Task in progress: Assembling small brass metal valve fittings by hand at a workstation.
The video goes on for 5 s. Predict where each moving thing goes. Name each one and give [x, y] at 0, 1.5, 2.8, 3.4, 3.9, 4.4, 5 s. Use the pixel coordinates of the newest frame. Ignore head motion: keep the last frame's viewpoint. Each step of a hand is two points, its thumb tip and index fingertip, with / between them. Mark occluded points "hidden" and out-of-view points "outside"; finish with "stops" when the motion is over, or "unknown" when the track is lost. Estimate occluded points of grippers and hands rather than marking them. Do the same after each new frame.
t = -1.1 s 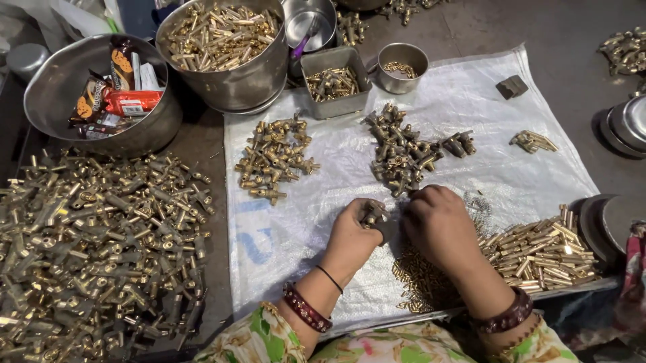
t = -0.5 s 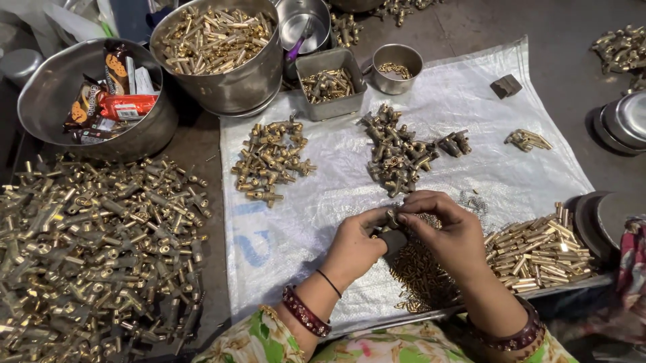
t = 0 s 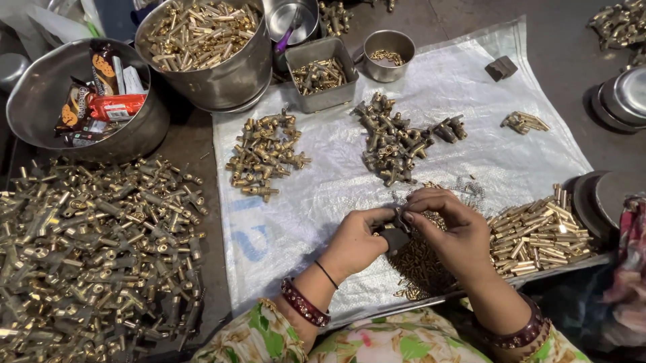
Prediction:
brass valve fitting: [398, 217] [421, 104] hidden hidden hidden hidden hidden
brass valve fitting: hidden [376, 213] [397, 235] [401, 246] [388, 229] [372, 228] [377, 232]
brass valve fitting: hidden hidden hidden [378, 263] [371, 255] [364, 249] [369, 249]
left hand: [393, 239]/[402, 216] [388, 221]/[398, 213] [399, 253]/[404, 229] [402, 228]/[410, 241] [383, 210]/[395, 228] [374, 200]/[386, 228] [377, 208]/[386, 225]
right hand: [410, 218]/[413, 212] [486, 233]/[485, 214] [427, 220]/[423, 205] [420, 232]/[414, 216] [435, 190]/[435, 180] [405, 222]/[398, 206] [389, 231]/[390, 218]

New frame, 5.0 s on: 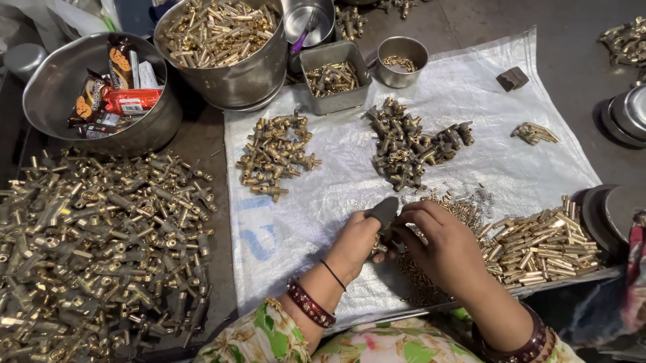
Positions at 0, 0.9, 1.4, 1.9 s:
brass valve fitting: [388, 232] [399, 204] hidden hidden
brass valve fitting: [378, 249] [372, 223] [386, 224] [397, 228]
left hand: [387, 208]/[396, 226] [389, 226]/[386, 203] [401, 233]/[394, 223] [400, 245]/[401, 226]
right hand: [400, 232]/[402, 218] [421, 197]/[415, 189] [413, 193]/[418, 183] [413, 226]/[412, 215]

